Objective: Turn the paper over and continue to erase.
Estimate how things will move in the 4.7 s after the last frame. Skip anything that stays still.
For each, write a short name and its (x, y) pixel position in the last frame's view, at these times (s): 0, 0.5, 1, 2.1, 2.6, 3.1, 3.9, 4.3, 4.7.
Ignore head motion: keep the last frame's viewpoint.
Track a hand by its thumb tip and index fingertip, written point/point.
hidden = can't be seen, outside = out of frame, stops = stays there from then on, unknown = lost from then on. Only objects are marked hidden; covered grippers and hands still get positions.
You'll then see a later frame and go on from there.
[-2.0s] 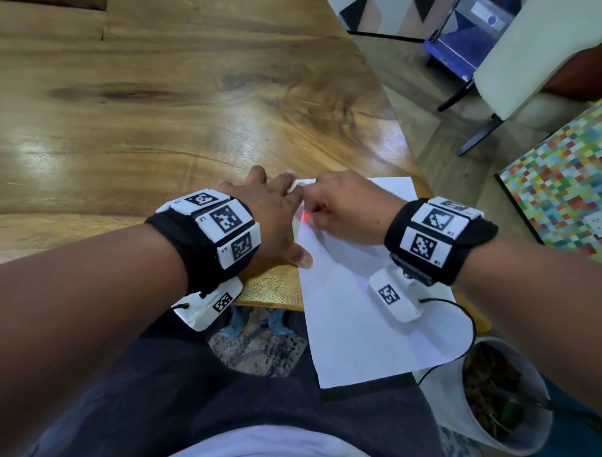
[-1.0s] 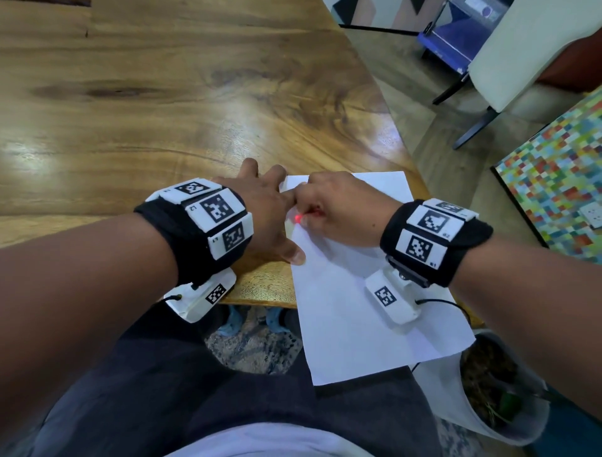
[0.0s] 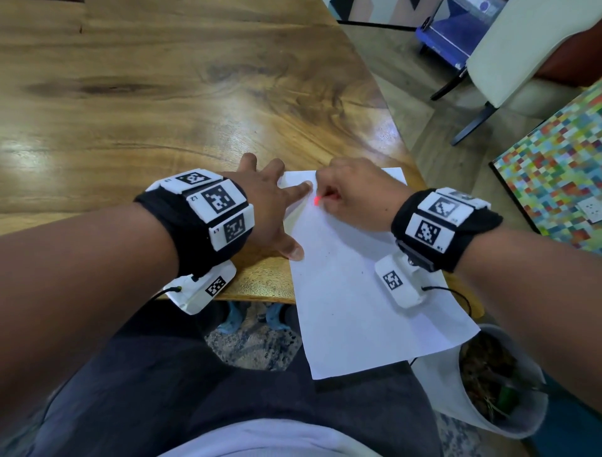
small red eraser: (317, 201) (319, 214) (322, 206) (299, 167) (294, 168) (301, 163) (311, 201) (317, 182) (319, 172)
left hand: (304, 253)/(309, 181) (304, 254)/(308, 181) (303, 256)/(306, 183) (299, 245)/(276, 173) (298, 246)/(275, 173) (298, 246)/(276, 176) (301, 245)/(291, 180) (303, 237)/(290, 179) (303, 238)/(290, 175)
right hand: (320, 199)/(325, 201) (323, 213)/(329, 215) (326, 206)/(331, 207) (298, 167)/(306, 168) (295, 165)/(302, 167) (303, 160)/(310, 165) (312, 198)/(322, 200) (318, 178)/(327, 183) (321, 172)/(330, 176)

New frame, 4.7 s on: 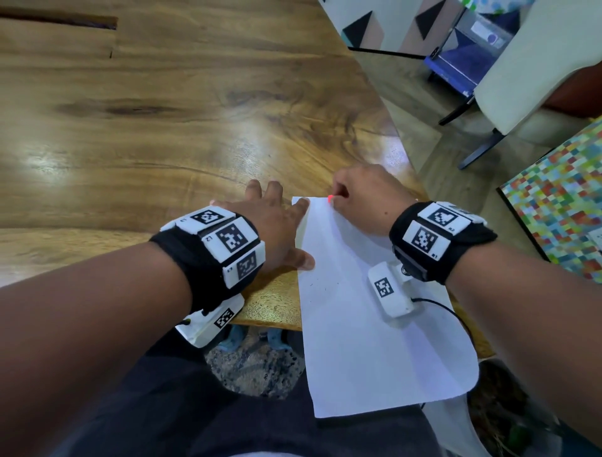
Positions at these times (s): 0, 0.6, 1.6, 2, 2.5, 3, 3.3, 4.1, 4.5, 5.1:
small red eraser: (331, 198) (324, 228) (337, 225) (336, 232) (362, 202) (362, 204) (370, 203) (354, 231) (383, 203) (374, 212)
left hand: (313, 262)/(302, 198) (314, 260)/(303, 196) (313, 264)/(301, 205) (313, 259)/(313, 211) (313, 261)/(336, 230) (313, 260)/(340, 231) (312, 259)/(341, 230) (313, 260)/(350, 234) stops
right hand: (333, 197)/(341, 202) (326, 224)/(336, 227) (339, 225)/(348, 228) (338, 232)/(344, 234) (371, 198)/(366, 203) (372, 198)/(367, 206) (378, 198)/(375, 206) (359, 226)/(361, 232) (389, 202)/(389, 208) (379, 209)/(379, 215)

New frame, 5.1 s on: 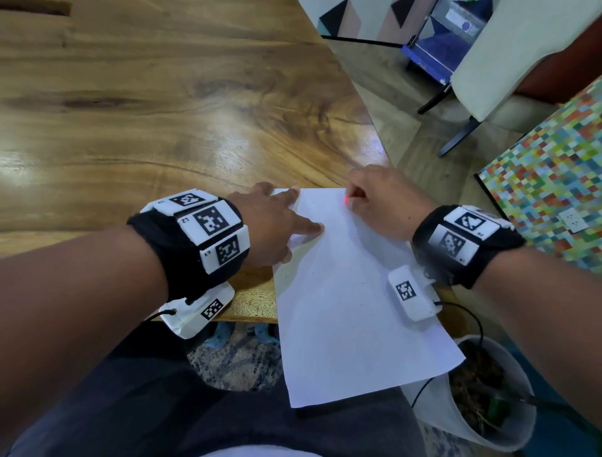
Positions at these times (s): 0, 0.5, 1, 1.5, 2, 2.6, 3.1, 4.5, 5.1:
small red eraser: (348, 201) (340, 194) (317, 194) (338, 184) (315, 189) (294, 192) (283, 191) (293, 204) (306, 193)
left hand: (288, 253)/(323, 222) (288, 252)/(325, 221) (288, 253)/(325, 221) (290, 256)/(281, 206) (289, 257)/(273, 199) (288, 254)/(268, 183) (288, 253)/(269, 182) (289, 272)/(277, 187) (287, 277)/(277, 188)
right hand: (353, 198)/(353, 204) (351, 188)/(346, 195) (322, 191)/(322, 194) (342, 178)/(341, 184) (317, 186)/(320, 189) (296, 189)/(301, 193) (283, 189)/(288, 192) (295, 201)/(299, 202) (309, 193)/(310, 193)

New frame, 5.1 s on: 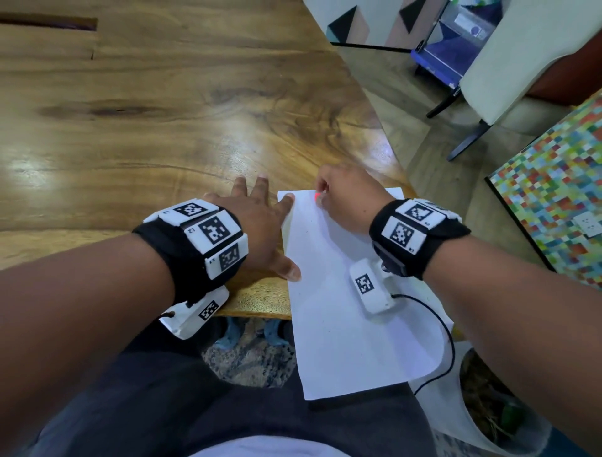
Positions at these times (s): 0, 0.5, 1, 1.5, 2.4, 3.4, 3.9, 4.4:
small red eraser: (318, 195) (358, 215) (331, 189) (376, 195) (420, 175) (367, 216) (364, 223) (375, 230)
left hand: (299, 275)/(289, 190) (301, 275)/(290, 190) (300, 273)/(279, 185) (304, 275)/(307, 199) (352, 284)/(352, 204) (361, 268)/(356, 206) (361, 268)/(357, 209) (361, 268)/(368, 203)
right hand: (321, 194)/(321, 194) (358, 211)/(350, 209) (331, 184)/(323, 189) (374, 189)/(370, 193) (419, 170)/(414, 169) (371, 213)/(371, 215) (370, 220)/(370, 222) (380, 228)/(381, 231)

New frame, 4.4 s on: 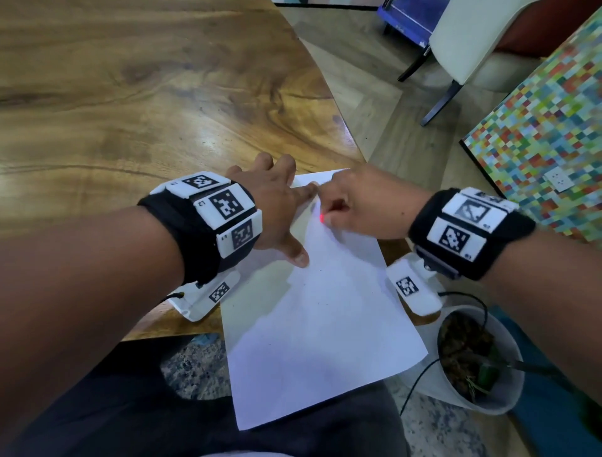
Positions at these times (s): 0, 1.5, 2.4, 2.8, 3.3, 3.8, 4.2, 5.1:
white sheet of paper: (301, 285) (301, 285) (301, 284) (299, 282) (293, 242) stops
small red eraser: (323, 218) (316, 235) (332, 170) (346, 244) (342, 197) (352, 205) (358, 247) (359, 248)
left hand: (309, 262)/(316, 187) (307, 262)/(309, 188) (314, 282)/(312, 191) (313, 281)/(312, 194) (309, 244)/(316, 179) (308, 276)/(341, 187) stops
right hand: (327, 215)/(329, 218) (322, 236)/(326, 238) (336, 170)/(339, 175) (350, 244)/(357, 246) (345, 197)/(353, 201) (358, 204)/(361, 207) (364, 248)/(371, 251) (369, 248)/(375, 250)

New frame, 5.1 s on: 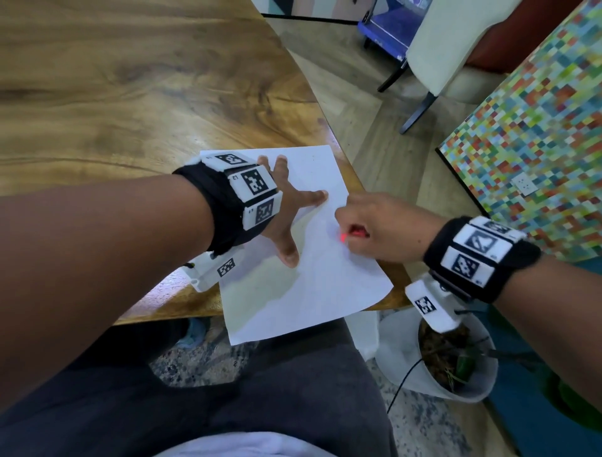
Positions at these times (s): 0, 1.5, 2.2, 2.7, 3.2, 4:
white sheet of paper: (284, 234) (280, 221) (275, 222) (275, 222) (275, 222) (276, 217)
small red eraser: (343, 237) (350, 224) (344, 223) (345, 237) (342, 233) (312, 287)
left hand: (296, 264)/(324, 184) (311, 264)/(320, 183) (316, 289)/(340, 202) (316, 290)/(345, 211) (309, 292)/(341, 211) (282, 297)/(318, 213)
right hand: (352, 237)/(357, 239) (353, 225)/(358, 226) (347, 223)/(349, 225) (346, 239)/(349, 241) (345, 234)/(347, 236) (319, 292)/(325, 293)

